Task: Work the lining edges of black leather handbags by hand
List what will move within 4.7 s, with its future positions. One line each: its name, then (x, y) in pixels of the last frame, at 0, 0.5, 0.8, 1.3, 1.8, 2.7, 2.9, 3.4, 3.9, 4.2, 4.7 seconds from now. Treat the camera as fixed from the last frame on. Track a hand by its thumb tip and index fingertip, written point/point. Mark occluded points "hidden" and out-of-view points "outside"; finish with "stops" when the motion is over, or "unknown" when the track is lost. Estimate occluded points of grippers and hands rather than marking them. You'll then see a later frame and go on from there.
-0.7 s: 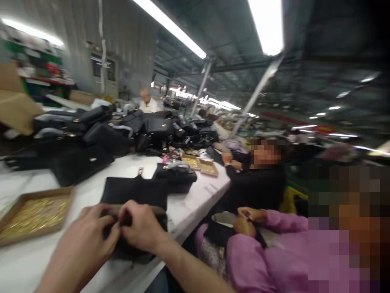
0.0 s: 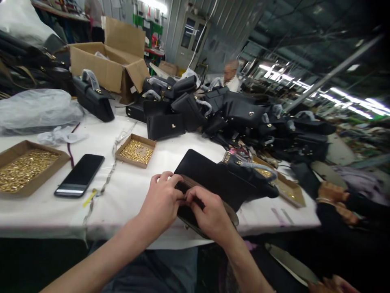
black leather handbag: (207, 195) (207, 192) (207, 207) (205, 201) (209, 194) (212, 188) (212, 188) (211, 186) (209, 185) stops
left hand: (182, 199)/(185, 206) (180, 198)/(183, 209) (175, 204)/(172, 186) (174, 196)/(179, 190) (177, 181)/(178, 189) (179, 178)/(181, 184) (178, 177)/(180, 183) (183, 178)/(184, 185) stops
right hand: (193, 201)/(190, 204) (185, 201)/(183, 201) unknown

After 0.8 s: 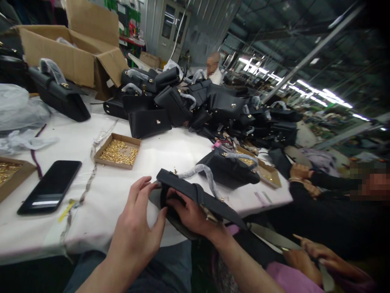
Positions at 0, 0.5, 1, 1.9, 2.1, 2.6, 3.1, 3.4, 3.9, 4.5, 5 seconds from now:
black leather handbag: (195, 203) (193, 197) (196, 189) (199, 183) (199, 182) (198, 181) (196, 180) stops
left hand: (162, 204)/(158, 186) (161, 196)/(167, 189) (164, 180)/(165, 188) (166, 176)/(169, 183) (165, 176)/(167, 182) (170, 176)/(171, 183) (168, 175)/(169, 182) (169, 175)/(169, 182) (169, 176)/(169, 184) (168, 178)/(169, 184) (170, 180)/(171, 185)

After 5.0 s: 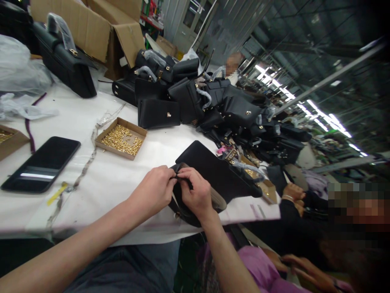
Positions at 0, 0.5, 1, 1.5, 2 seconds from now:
black leather handbag: (201, 184) (197, 188) (192, 188) (187, 190) (186, 188)
left hand: (175, 180)/(176, 185) (166, 176)/(174, 161) (166, 174)/(174, 160) (165, 173)/(173, 163) (162, 178)/(170, 172)
right hand: (184, 179)/(179, 178) (182, 183)/(178, 180) (178, 183)/(175, 181) (175, 183)/(171, 175) (176, 184)/(166, 174)

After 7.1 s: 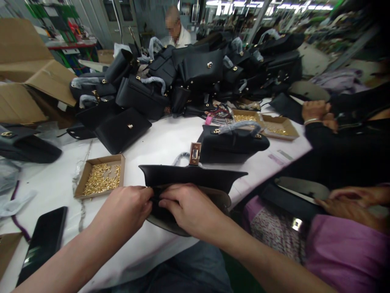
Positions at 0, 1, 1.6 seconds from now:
right hand: (162, 202)/(158, 211) (160, 212)/(162, 204) (161, 206)/(162, 201)

